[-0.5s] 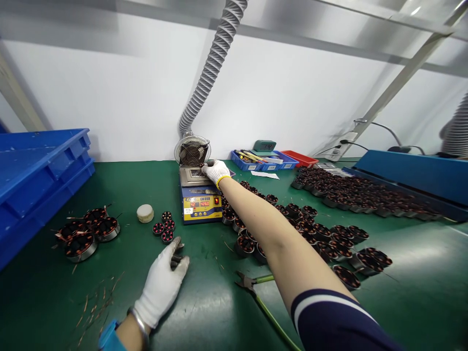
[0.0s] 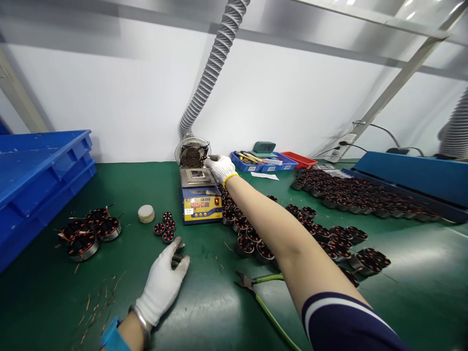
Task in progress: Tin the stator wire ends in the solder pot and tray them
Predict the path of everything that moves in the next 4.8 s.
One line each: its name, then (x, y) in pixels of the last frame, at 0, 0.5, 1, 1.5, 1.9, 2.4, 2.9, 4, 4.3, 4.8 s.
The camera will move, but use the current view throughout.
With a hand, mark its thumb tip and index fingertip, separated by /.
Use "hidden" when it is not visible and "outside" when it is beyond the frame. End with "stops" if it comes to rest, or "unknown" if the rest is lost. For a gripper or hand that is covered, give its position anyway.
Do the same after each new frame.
small copper-wound stator: (207, 161) (176, 252) outside hidden hidden hidden hidden hidden hidden hidden
small copper-wound stator: (159, 229) (159, 229) (159, 229) (159, 229) (159, 229) (166, 244) (168, 253) (167, 258) (174, 258) (176, 248)
left hand: (186, 256)/(180, 239) (181, 248)/(175, 245) outside outside (160, 244)/(161, 222) (156, 244)/(163, 241) (175, 252)/(165, 240) (167, 264)/(162, 236) (171, 266)/(176, 243) (166, 267)/(159, 282)
right hand: (205, 161)/(208, 160) (178, 256)/(176, 246) unknown

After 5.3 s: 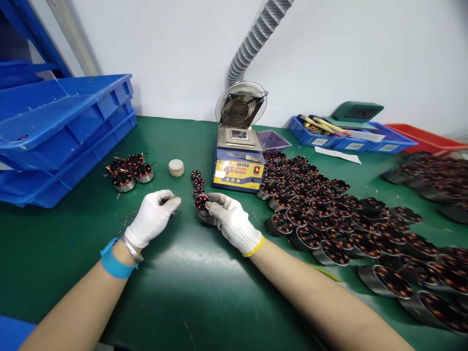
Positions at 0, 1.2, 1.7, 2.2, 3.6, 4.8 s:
small copper-wound stator: (203, 203) (200, 204) (202, 202) (205, 200) (253, 110) hidden
left hand: (184, 201)/(178, 212) (201, 211)/(194, 219) (194, 208)/(189, 218) (195, 222)/(185, 231) (203, 233)/(205, 228) (203, 207)/(203, 202)
right hand: (203, 205)/(204, 198) (201, 207)/(201, 200) (203, 207)/(204, 198) (204, 204)/(206, 197) (246, 120)/(250, 115) unknown

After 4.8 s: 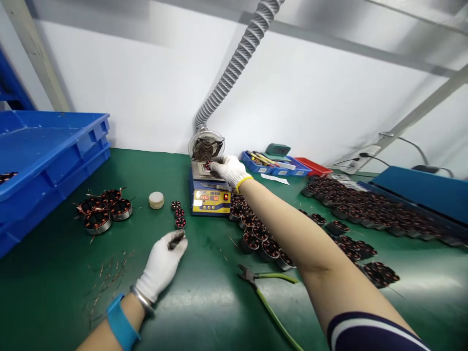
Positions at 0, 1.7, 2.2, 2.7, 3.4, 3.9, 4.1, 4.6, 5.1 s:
small copper-wound stator: (180, 223) (180, 223) (180, 223) (180, 223) (177, 245) (182, 235) (180, 240) (169, 231) (177, 238)
left hand: (187, 238)/(186, 232) (173, 228)/(165, 226) outside unknown

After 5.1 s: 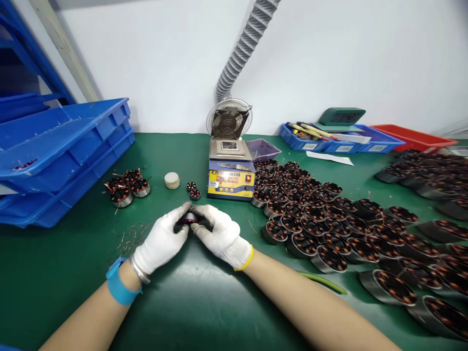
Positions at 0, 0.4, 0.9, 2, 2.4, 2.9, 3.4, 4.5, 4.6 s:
small copper-wound stator: (189, 218) (197, 210) (194, 212) (192, 215) (194, 213) (210, 186) (233, 131) (182, 195) (180, 199)
left hand: (188, 227)/(190, 203) (183, 231)/(178, 238) (198, 238)/(185, 237) (193, 224)/(186, 232) (183, 214)/(179, 226) (198, 233)/(198, 232) (201, 243)/(202, 236) (182, 209)/(179, 198) (178, 207)/(178, 199)
right hand: (195, 224)/(189, 208) (198, 214)/(197, 202) (195, 214)/(195, 204) (194, 218)/(193, 205) (195, 217)/(194, 204) (213, 184)/(213, 173) (231, 137)/(231, 131) (179, 198)/(183, 178) (177, 205)/(178, 188)

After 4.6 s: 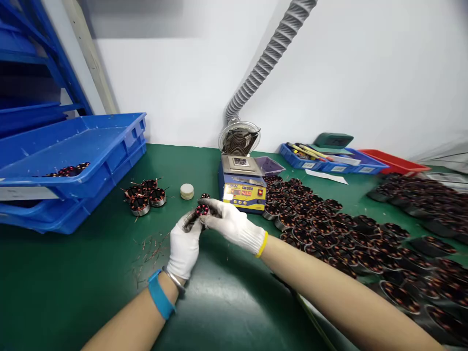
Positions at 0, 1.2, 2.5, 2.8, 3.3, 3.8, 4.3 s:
small copper-wound stator: (203, 210) (242, 151) (250, 152) (247, 157) (248, 157) (240, 163) (196, 217)
left hand: (204, 218)/(200, 210) (222, 243)/(220, 229) (221, 242)/(220, 230) (221, 242)/(220, 230) (221, 242)/(220, 229) (222, 232)/(218, 220) (199, 212)/(195, 207)
right hand: (202, 215)/(200, 199) (248, 158)/(243, 155) (248, 155)/(252, 153) (244, 159)/(248, 157) (245, 159)/(249, 157) (240, 165)/(239, 167) (214, 227)/(204, 227)

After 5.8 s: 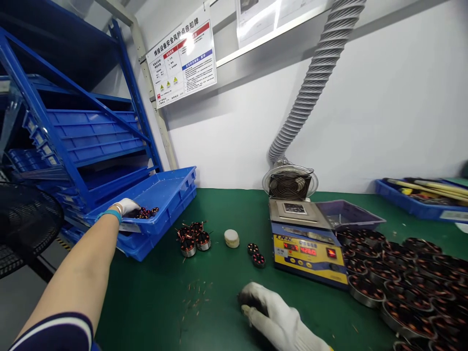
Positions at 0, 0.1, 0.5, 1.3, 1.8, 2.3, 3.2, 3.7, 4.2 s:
small copper-wound stator: (258, 259) (258, 259) (260, 262) (239, 298) (244, 285) (243, 290) (252, 288) stops
right hand: (246, 307)/(242, 304) (246, 307)/(241, 304) (269, 267)/(265, 259) (249, 308)/(242, 286) (245, 305)/(247, 277) (253, 298)/(251, 273) (252, 292)/(250, 278) (250, 297)/(248, 281) (251, 291)/(250, 280)

